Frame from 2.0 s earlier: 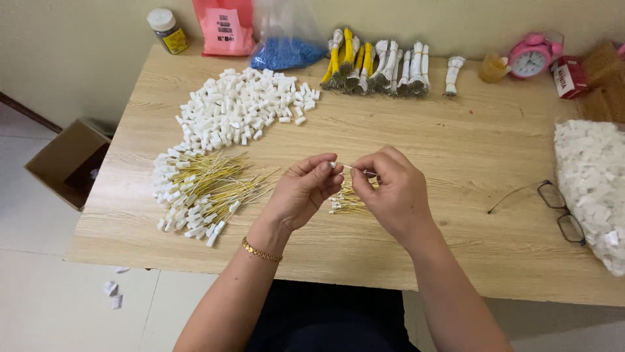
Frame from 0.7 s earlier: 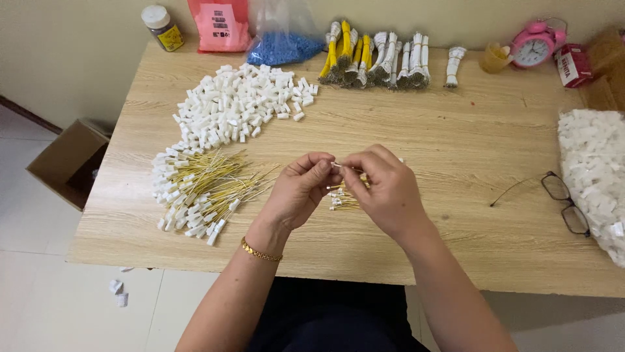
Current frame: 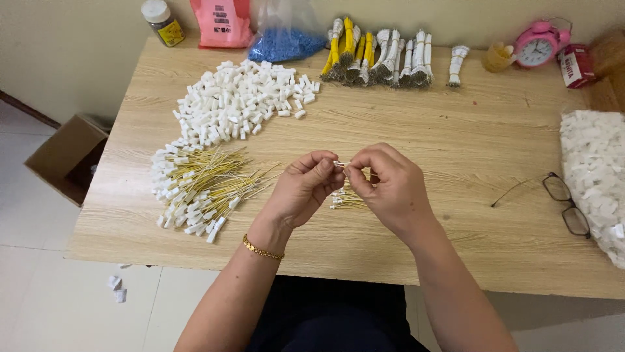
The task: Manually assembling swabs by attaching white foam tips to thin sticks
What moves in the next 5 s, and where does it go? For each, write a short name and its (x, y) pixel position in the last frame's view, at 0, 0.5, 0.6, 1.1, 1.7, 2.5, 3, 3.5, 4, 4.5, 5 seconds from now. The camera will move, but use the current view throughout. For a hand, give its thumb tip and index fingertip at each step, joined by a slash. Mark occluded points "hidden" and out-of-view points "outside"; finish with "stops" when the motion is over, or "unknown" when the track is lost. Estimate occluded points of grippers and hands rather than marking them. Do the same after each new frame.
small bundle of yellow stems with white tips on both ends: (359, 197) (359, 197) (359, 197) (359, 197) (371, 187) (483, 148) (488, 154) stops
large bundle of yellow stems with white tips: (202, 189) (202, 189) (202, 189) (202, 189) (202, 189) (202, 189) (202, 189) (196, 191) (193, 191) (183, 194) (176, 192)
left hand: (327, 161)/(334, 157) (329, 162)/(334, 159) (330, 163)/(335, 159) (337, 163)/(341, 159) (336, 183)/(333, 180) (297, 184)/(300, 179) (217, 177)/(205, 158) (169, 187)/(137, 180) (170, 178)/(152, 170) (153, 211)/(133, 203) (135, 219)/(114, 216)
right hand: (349, 167)/(352, 173) (352, 164)/(355, 174) (352, 164)/(356, 172) (353, 166)/(354, 173) (354, 207)/(345, 176) (471, 137)/(480, 130) (407, 134)/(418, 117) (256, 225)/(229, 187) (224, 216)/(200, 167) (228, 204)/(209, 177) (197, 184)/(193, 178)

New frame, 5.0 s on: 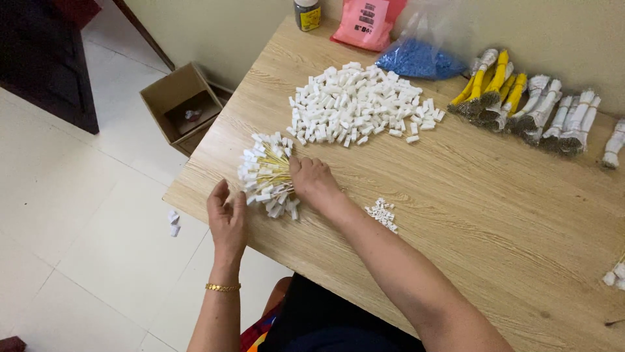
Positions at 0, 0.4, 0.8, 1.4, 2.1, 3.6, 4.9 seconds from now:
large bundle of yellow stems with white tips: (276, 174) (268, 149) (386, 112) (536, 199) (498, 176) (523, 191) (523, 191)
thin stem with white tip: hidden (316, 181) (316, 181) (316, 181) (318, 187) (456, 259) (462, 254)
left hand: (242, 191)/(224, 180) (240, 199)/(223, 187) (305, 200)/(295, 182) (402, 210)/(402, 181) (314, 180)/(296, 165) (453, 261)/(454, 260) (401, 214)/(396, 204)
right hand: (298, 175)/(295, 166) (309, 168)/(301, 136) (414, 169)/(420, 134) (493, 197)/(506, 202) (486, 187)/(504, 192) (474, 252)/(473, 242) (444, 246)/(447, 244)

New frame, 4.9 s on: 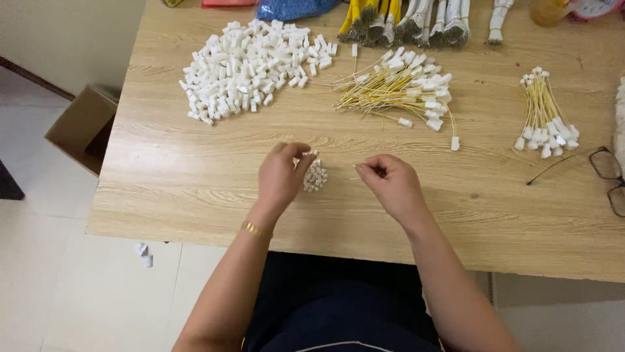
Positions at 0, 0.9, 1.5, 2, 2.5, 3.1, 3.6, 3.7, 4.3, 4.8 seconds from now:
thin stem with white tip: (377, 171) (375, 172) (381, 170) (384, 168) (388, 169) (388, 169) (386, 169) (386, 169) (397, 165) (393, 162)
left hand: (314, 157)/(308, 149) (337, 155)/(343, 147) (336, 152)/(346, 147) (338, 151)/(346, 148) stops
right hand: (360, 171)/(362, 168) (360, 170)/(364, 169) (363, 163)/(366, 167) (364, 156)/(362, 166) (368, 158)/(367, 165) (363, 161)/(367, 164) (363, 167)/(357, 166) (364, 168)/(360, 166) (370, 160)/(375, 166) (372, 161)/(373, 162)

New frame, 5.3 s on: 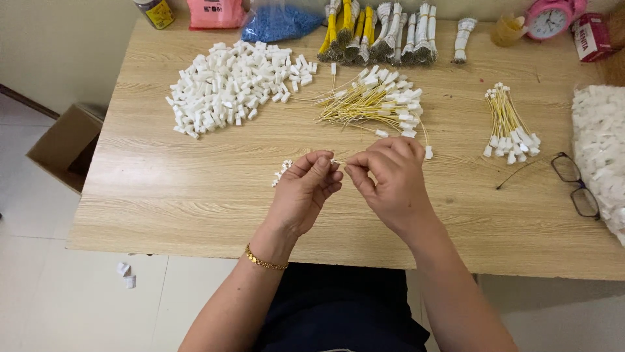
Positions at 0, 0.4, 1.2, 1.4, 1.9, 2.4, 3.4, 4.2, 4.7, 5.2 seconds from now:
thin stem with white tip: (366, 164) (368, 167) (369, 178) (369, 193) (362, 194) stops
thin stem with white tip: (426, 136) (426, 136) (426, 136) (426, 136) (436, 114) (394, 150) (330, 159) (367, 153) (361, 161) (360, 167)
tiny white tip: (332, 161) (335, 162) hidden hidden hidden hidden (333, 190) stops
left hand: (324, 159)/(329, 155) (326, 161)/(333, 157) (333, 168)/(336, 164) (340, 180)/(341, 177) (335, 182)/(331, 168) (378, 160)/(369, 125) (327, 167)/(328, 167) (297, 157)/(297, 142) (300, 155)/(298, 147) (313, 152)/(313, 142)
right hand: (349, 163)/(350, 164) (350, 163)/(352, 168) (344, 169)/(347, 169) (373, 155)/(375, 153) (439, 133)/(447, 132) (381, 154)/(383, 139) (339, 154)/(339, 154) (359, 151)/(359, 154) (349, 163)/(350, 163) (346, 165)/(346, 165)

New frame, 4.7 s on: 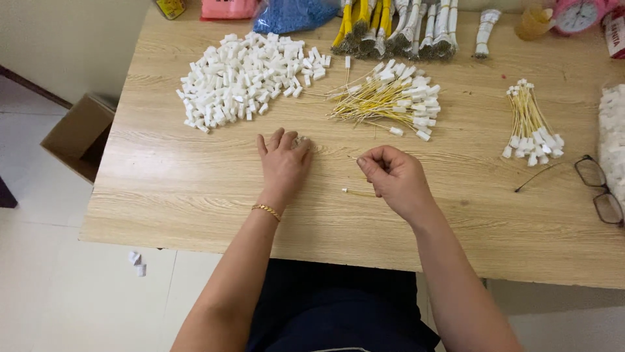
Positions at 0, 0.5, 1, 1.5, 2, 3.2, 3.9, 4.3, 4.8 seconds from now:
tiny white tip: hidden (326, 150) (342, 155) (344, 158) stops
left hand: (310, 152)/(309, 144) (325, 150)/(325, 140) (334, 158)/(343, 153) stops

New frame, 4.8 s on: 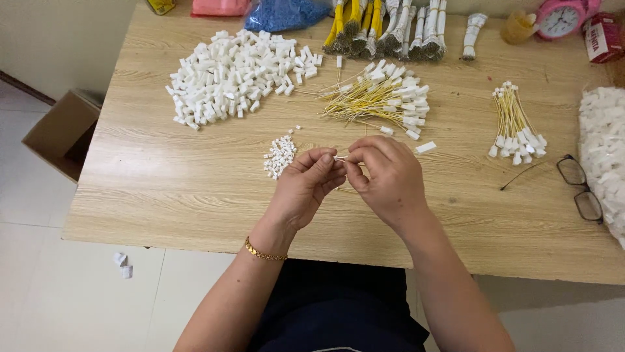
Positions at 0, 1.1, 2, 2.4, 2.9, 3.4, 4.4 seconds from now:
thin stem with white tip: (377, 157) (374, 174) (364, 172) (364, 181) stops
thin stem with white tip: (339, 72) (339, 72) (347, 57) (407, 62) (381, 158) (343, 171) (376, 156)
tiny white tip: (336, 158) (340, 162) (338, 173) stops
left hand: (327, 157)/(333, 153) (336, 161)/(340, 158) (348, 57)/(349, 66) (392, 95)/(384, 95) (362, 157)/(368, 158) (331, 172)/(331, 172) (298, 124)/(298, 123)
right hand: (352, 155)/(352, 163) (348, 161)/(352, 163) (363, 149)/(362, 147) (407, 78)/(407, 71) (379, 156)/(381, 138) (363, 167)/(364, 151) (362, 161)/(360, 160)

